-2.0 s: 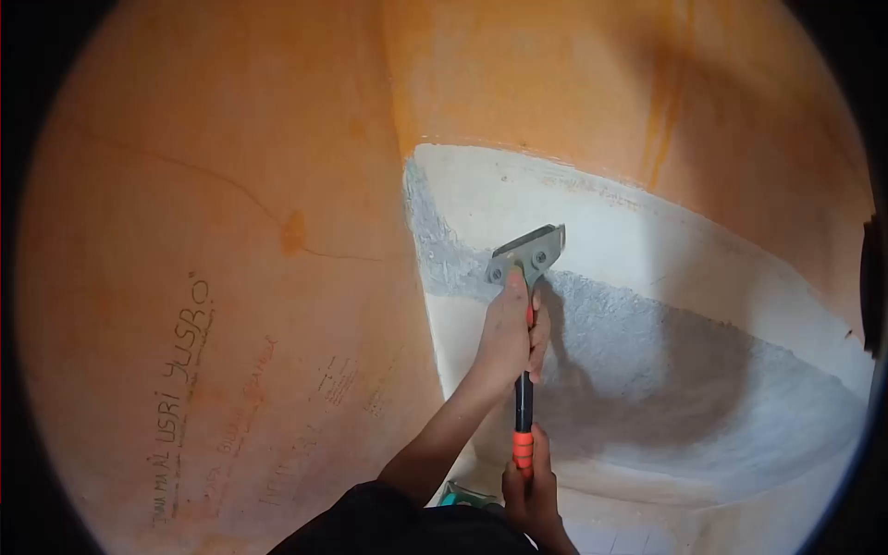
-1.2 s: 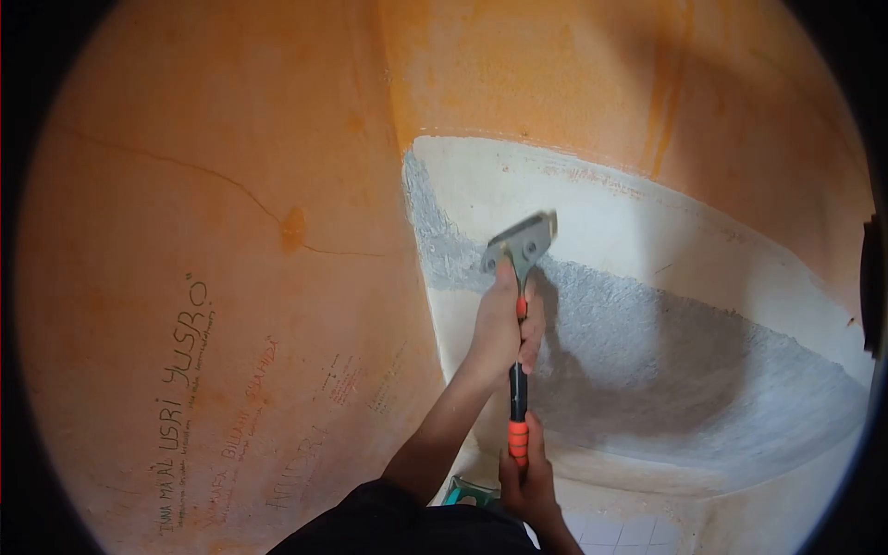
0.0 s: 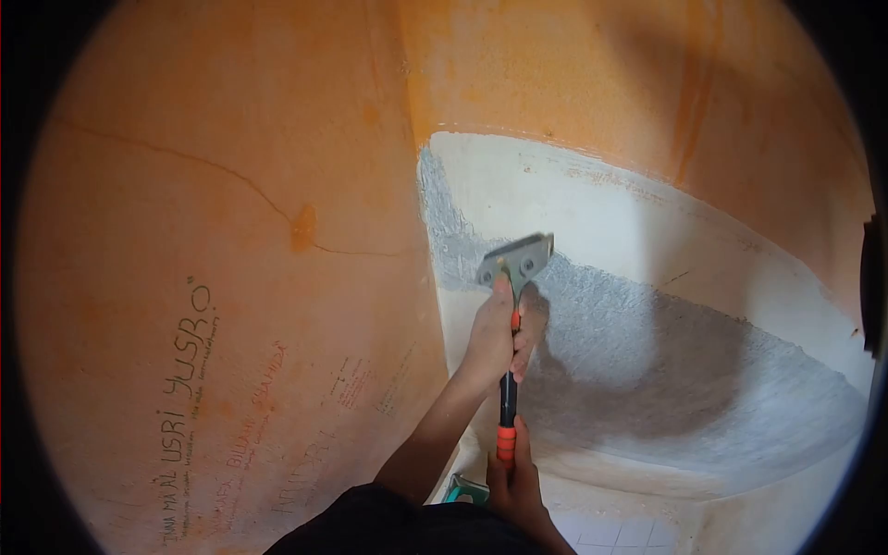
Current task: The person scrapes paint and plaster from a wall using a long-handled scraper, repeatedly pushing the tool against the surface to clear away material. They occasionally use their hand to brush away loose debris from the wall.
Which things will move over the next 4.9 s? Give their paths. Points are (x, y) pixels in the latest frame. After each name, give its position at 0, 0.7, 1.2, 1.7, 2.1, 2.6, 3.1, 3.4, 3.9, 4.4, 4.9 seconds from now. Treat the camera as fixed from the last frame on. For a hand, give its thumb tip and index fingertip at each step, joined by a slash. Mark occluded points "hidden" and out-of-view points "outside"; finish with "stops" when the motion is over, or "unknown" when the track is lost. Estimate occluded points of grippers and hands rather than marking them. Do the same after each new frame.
long-handled scraper with orange and black grip: (512, 357) (501, 340) (496, 338) (492, 331) (487, 325) (485, 334) (486, 332) (484, 334) (478, 329) (476, 325) (473, 319)
left hand: (495, 273)/(525, 309) (483, 255)/(514, 296) (479, 256)/(508, 296) (477, 256)/(506, 295) (470, 238)/(501, 280) (471, 246)/(501, 284) (470, 241)/(498, 284) (469, 242)/(498, 280) (462, 230)/(491, 279) (463, 232)/(494, 277) (457, 223)/(491, 269)
right hand: (491, 458)/(519, 415) (485, 452)/(515, 405) (478, 448)/(508, 400) (477, 440)/(506, 391) (474, 439)/(502, 389) (467, 446)/(496, 398) (465, 443)/(494, 396) (460, 442)/(489, 393) (456, 435)/(486, 385) (456, 439)/(486, 390) (453, 436)/(489, 382)

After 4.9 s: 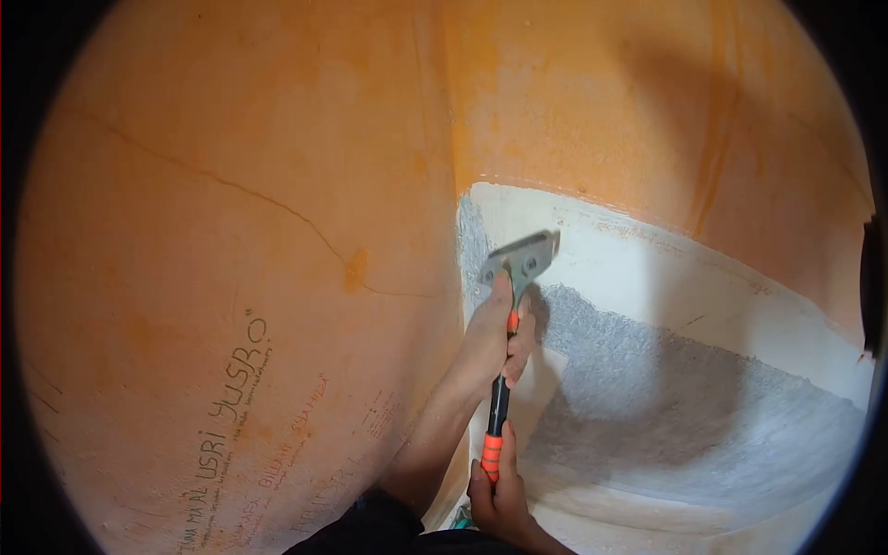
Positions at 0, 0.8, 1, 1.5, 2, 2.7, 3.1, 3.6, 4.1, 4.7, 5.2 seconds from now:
long-handled scraper with orange and black grip: (504, 359) (502, 347) (499, 344) (500, 337) (497, 330) (492, 312) (494, 313) (504, 306) (512, 295) (568, 414) (634, 400)
left hand: (494, 270)/(523, 313) (492, 259)/(521, 305) (492, 260)/(522, 305) (487, 250)/(520, 295) (489, 235)/(523, 283) (477, 221)/(513, 267) (471, 216)/(509, 255) (469, 215)/(510, 257) (475, 205)/(516, 243) (557, 349)/(578, 380) (624, 345)/(649, 363)
right hand: (476, 467)/(513, 418) (475, 469)/(510, 417) (473, 469)/(509, 417) (471, 460)/(507, 405) (472, 454)/(505, 400) (477, 445)/(505, 384) (482, 445)/(508, 384) (503, 443)/(525, 378) (514, 428)/(533, 365) (555, 498)/(570, 461) (625, 492)/(636, 461)

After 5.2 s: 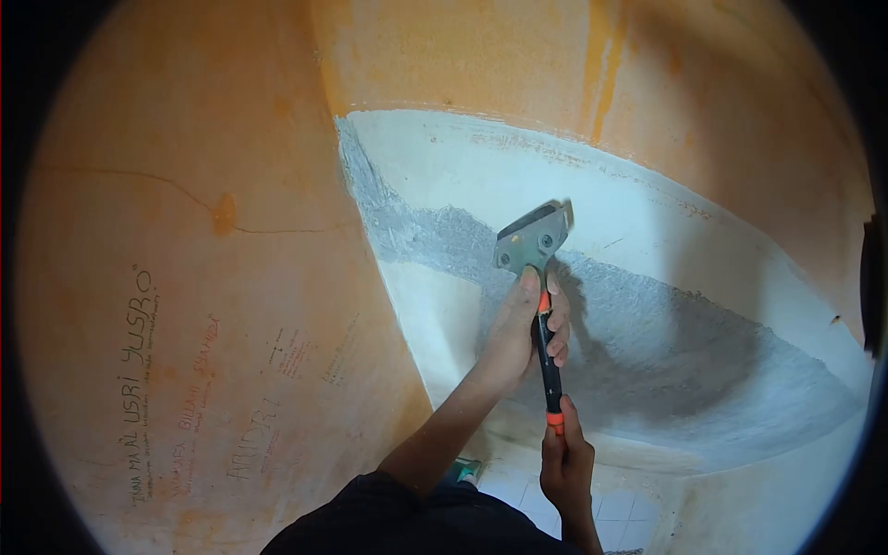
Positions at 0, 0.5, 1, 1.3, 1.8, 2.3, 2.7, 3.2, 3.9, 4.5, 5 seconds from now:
long-handled scraper with orange and black grip: (547, 333) (531, 312) (529, 320) (519, 324) (508, 310) (519, 321) (516, 314) (522, 315) stops
left hand: (518, 269)/(557, 292) (476, 289)/(438, 259) (495, 293)/(420, 254) stops
right hand: (551, 436)/(563, 402) (561, 429)/(567, 394) (531, 437)/(546, 402) (513, 435)/(530, 403) (511, 428)/(527, 396) (518, 432)/(535, 399) (515, 432)/(534, 398) (532, 427)/(547, 390) (548, 451)/(568, 404) (550, 452)/(559, 410) (556, 447)/(565, 402)

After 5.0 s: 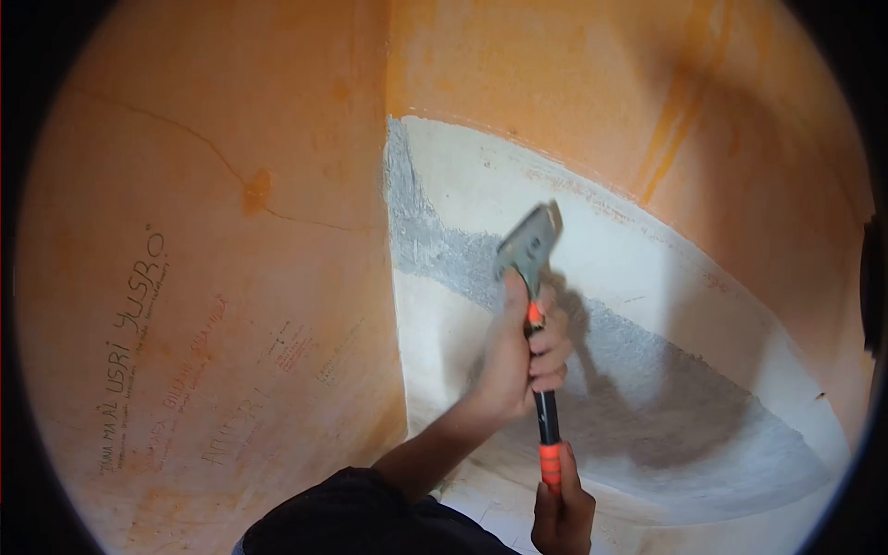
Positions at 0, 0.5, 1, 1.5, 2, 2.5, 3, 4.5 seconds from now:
long-handled scraper with orange and black grip: (540, 357) (530, 347) (522, 347) (481, 348) (470, 348) (457, 343) (453, 350) (445, 327)
left hand: (506, 276)/(544, 310) (490, 267)/(532, 299) (487, 266)/(526, 302) (477, 270)/(493, 314) (476, 271)/(488, 318) (458, 262)/(474, 307) (457, 271)/(472, 314) (441, 245)/(460, 290)
right hand: (547, 483)/(564, 442) (542, 482)/(556, 436) (531, 480)/(544, 435) (451, 439)/(479, 405) (425, 439)/(447, 410) (417, 435)/(436, 408) (420, 434)/(434, 413) (410, 423)/(427, 404)

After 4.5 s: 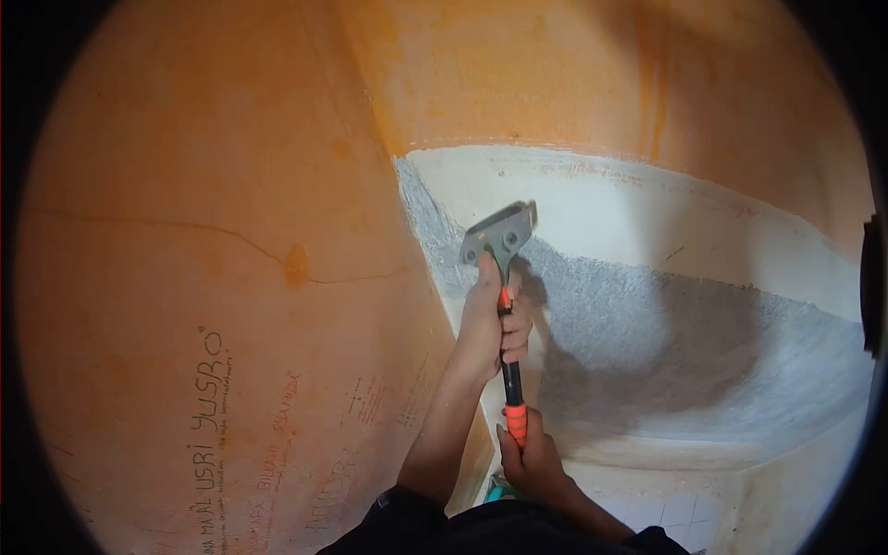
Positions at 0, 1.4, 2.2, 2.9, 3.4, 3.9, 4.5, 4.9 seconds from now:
long-handled scraper with orange and black grip: (508, 337) (500, 327) (488, 326) (484, 318) (476, 306) (471, 297) (469, 299) (454, 268)
left hand: (481, 262)/(513, 299) (464, 246)/(502, 284) (457, 240)/(493, 286) (455, 240)/(488, 286) (441, 226)/(478, 273) (434, 213)/(472, 260) (423, 202)/(464, 248) (410, 185)/(456, 227)
right hand: (499, 438)/(511, 415) (505, 430)/(515, 405) (474, 431)/(490, 407) (470, 427)/(485, 399) (465, 427)/(479, 397) (467, 418)/(476, 395) (464, 420)/(479, 385) (467, 407)/(476, 378)

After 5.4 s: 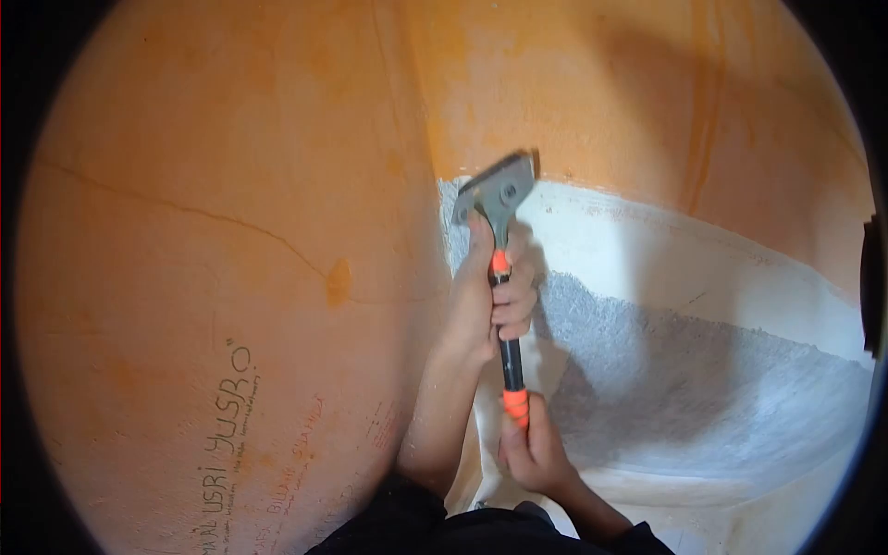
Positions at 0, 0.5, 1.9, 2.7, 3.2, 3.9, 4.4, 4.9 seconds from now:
long-handled scraper with orange and black grip: (504, 304) (515, 376) (550, 376) (540, 370) (548, 365) (551, 364) (553, 360) (545, 356)
left hand: (469, 222)/(513, 263) (459, 327)/(505, 330) (504, 315)/(539, 330) (494, 303)/(527, 320) (497, 297)/(530, 309) (496, 293)/(530, 306) (497, 287)/(528, 299) (492, 292)/(525, 302)
right hand: (503, 427)/(509, 400) (542, 455)/(557, 442) (586, 481)/(589, 439) (585, 484)/(591, 434) (602, 477)/(608, 423) (609, 473)/(608, 419) (612, 476)/(610, 420) (609, 465)/(604, 411)

